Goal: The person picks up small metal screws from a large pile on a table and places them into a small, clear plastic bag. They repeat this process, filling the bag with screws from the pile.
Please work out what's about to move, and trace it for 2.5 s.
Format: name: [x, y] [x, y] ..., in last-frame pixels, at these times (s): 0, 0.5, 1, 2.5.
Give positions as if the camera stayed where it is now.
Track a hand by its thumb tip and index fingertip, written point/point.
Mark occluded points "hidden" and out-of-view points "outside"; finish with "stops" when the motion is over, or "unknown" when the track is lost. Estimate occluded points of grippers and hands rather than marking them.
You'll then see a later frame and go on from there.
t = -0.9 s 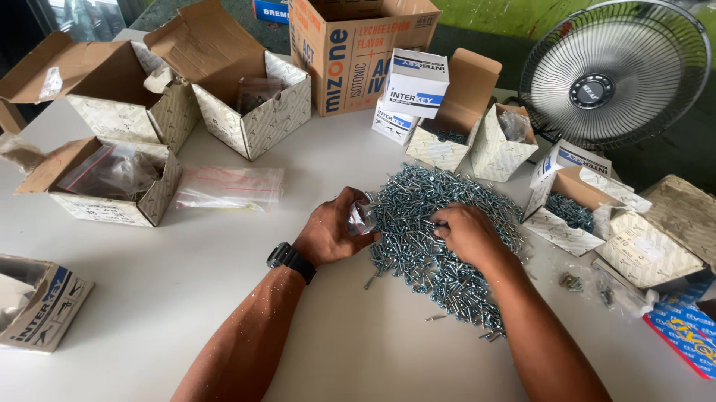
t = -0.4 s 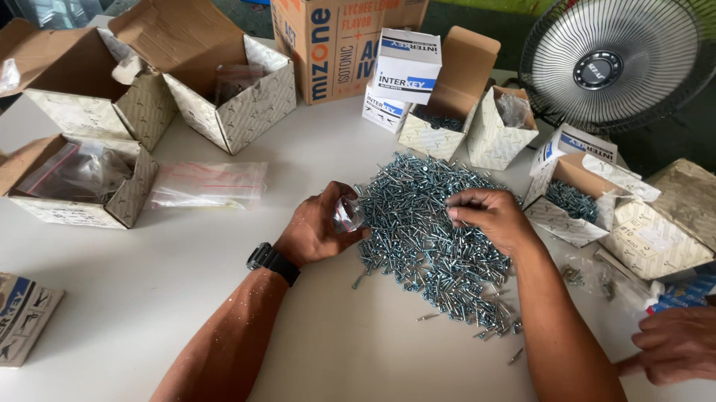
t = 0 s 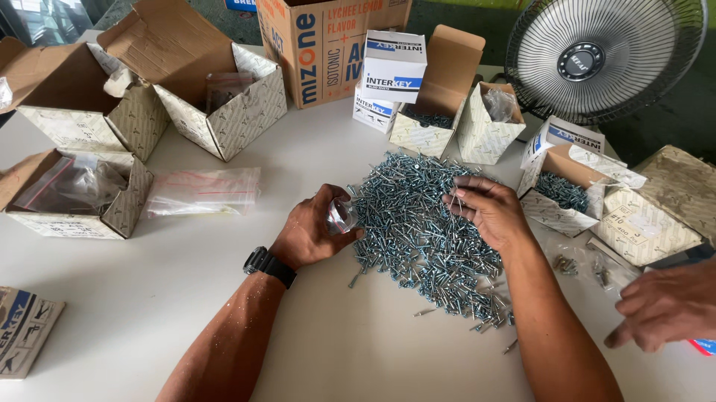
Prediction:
right hand: [457, 196]/[455, 181] [454, 199]/[467, 187] [449, 207]/[450, 202] [437, 205]/[435, 205]

